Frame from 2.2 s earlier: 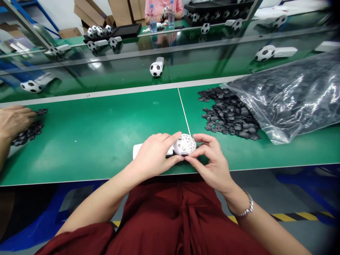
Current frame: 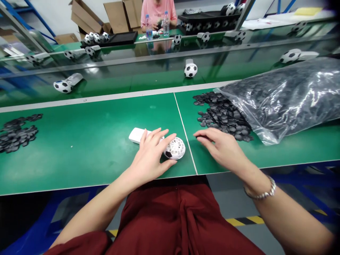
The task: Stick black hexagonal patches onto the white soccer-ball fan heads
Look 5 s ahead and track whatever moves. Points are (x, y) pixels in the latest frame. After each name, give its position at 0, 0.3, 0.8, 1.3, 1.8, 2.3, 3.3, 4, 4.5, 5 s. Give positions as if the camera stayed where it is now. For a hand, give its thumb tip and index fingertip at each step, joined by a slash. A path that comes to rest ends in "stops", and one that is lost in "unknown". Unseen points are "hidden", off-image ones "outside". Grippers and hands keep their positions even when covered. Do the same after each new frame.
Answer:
white soccer-ball handheld fan: (159, 143) (159, 144) (159, 144) (160, 142) (160, 142) (159, 142) (166, 140) (166, 138) (167, 137) (170, 139)
black hexagonal patch: (198, 137) (183, 159) (180, 157) (180, 156) (180, 156) (180, 156) hidden hidden hidden hidden
black hexagonal patch: hidden hidden hidden hidden hidden hidden (180, 156) (177, 158) (177, 156) (175, 161)
left hand: (173, 161)/(175, 136) (181, 164)/(176, 138) (179, 159)/(176, 140) (180, 160)/(176, 140) (180, 158)/(175, 141) (182, 160)/(175, 140) (177, 165)/(180, 148) (178, 161)/(181, 148) (176, 158)/(180, 146) (175, 164)/(180, 152)
right hand: (199, 137)/(193, 136) (186, 159)/(183, 160) (183, 155)/(184, 156) (182, 156)/(183, 156) (181, 155)/(186, 152) (201, 133)/(201, 132) (187, 158)/(179, 161) (176, 156)/(181, 154) (176, 155)/(181, 154) (204, 124)/(201, 123)

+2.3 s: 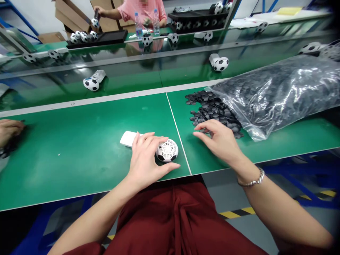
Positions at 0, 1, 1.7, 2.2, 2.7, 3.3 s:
white soccer-ball handheld fan: (151, 145) (158, 143) (157, 141) (158, 140) (162, 142) (165, 149)
black hexagonal patch: hidden (173, 158) (170, 161) (170, 158) (168, 163) hidden
black hexagonal patch: hidden hidden hidden hidden (193, 122) (167, 161)
left hand: (176, 162)/(168, 142) (171, 167)/(173, 150) (171, 163)/(174, 150) (170, 160)/(173, 148) (169, 166)/(173, 154) (158, 171)/(168, 151)
right hand: (193, 133)/(194, 132) (180, 160)/(172, 164) (169, 159)/(174, 156) (169, 157)/(174, 155) (197, 124)/(194, 123) (174, 161)/(168, 166)

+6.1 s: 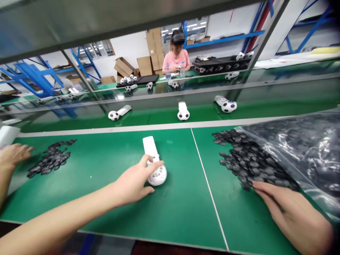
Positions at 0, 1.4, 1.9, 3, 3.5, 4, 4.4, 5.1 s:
white soccer-ball handheld fan: (154, 162) (187, 195) (185, 191) (188, 185) (188, 185) (194, 186) stops
black hexagonal patch: hidden (204, 206) (197, 208) (191, 200) (186, 203) hidden hidden hidden
black hexagonal patch: hidden hidden (239, 181) (208, 210) (203, 215) (197, 216) (188, 216) (194, 216)
black hexagonal patch: hidden hidden hidden hidden hidden (236, 169) (219, 206) (209, 220)
left hand: (149, 182)/(160, 161) (204, 207)/(203, 178) (190, 196)/(210, 184) (215, 223)/(207, 183) (206, 221)/(206, 187) (209, 231)/(209, 189) (198, 229)/(211, 196) (211, 226)/(214, 199)

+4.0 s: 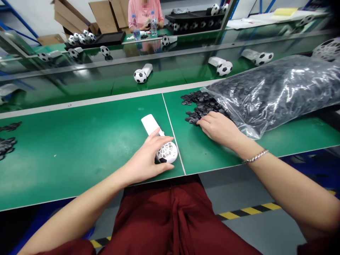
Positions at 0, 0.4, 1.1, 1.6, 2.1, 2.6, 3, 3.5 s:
white soccer-ball handheld fan: (160, 140) (161, 142) (160, 141) (162, 140) (165, 141) (166, 144) stops
black hexagonal patch: (163, 160) (155, 162) (160, 161) hidden hidden hidden hidden hidden
black hexagonal patch: (197, 123) (178, 149) (169, 159) (170, 158) (166, 161) (157, 164) stops
black hexagonal patch: hidden hidden hidden hidden (207, 128) (172, 158) (167, 160) (165, 159)
left hand: (171, 167)/(173, 140) (162, 168)/(173, 143) (172, 164)/(175, 145) (170, 162)/(174, 146) (165, 167)/(174, 150) (158, 167)/(167, 147) (160, 168)/(169, 153) (164, 163)/(167, 151)
right hand: (201, 125)/(197, 125) (185, 146)/(178, 149) (171, 157)/(171, 158) (172, 155)/(177, 154) (212, 129)/(207, 127) (173, 158)/(172, 160) (169, 158)/(169, 159) (165, 157)/(171, 158)

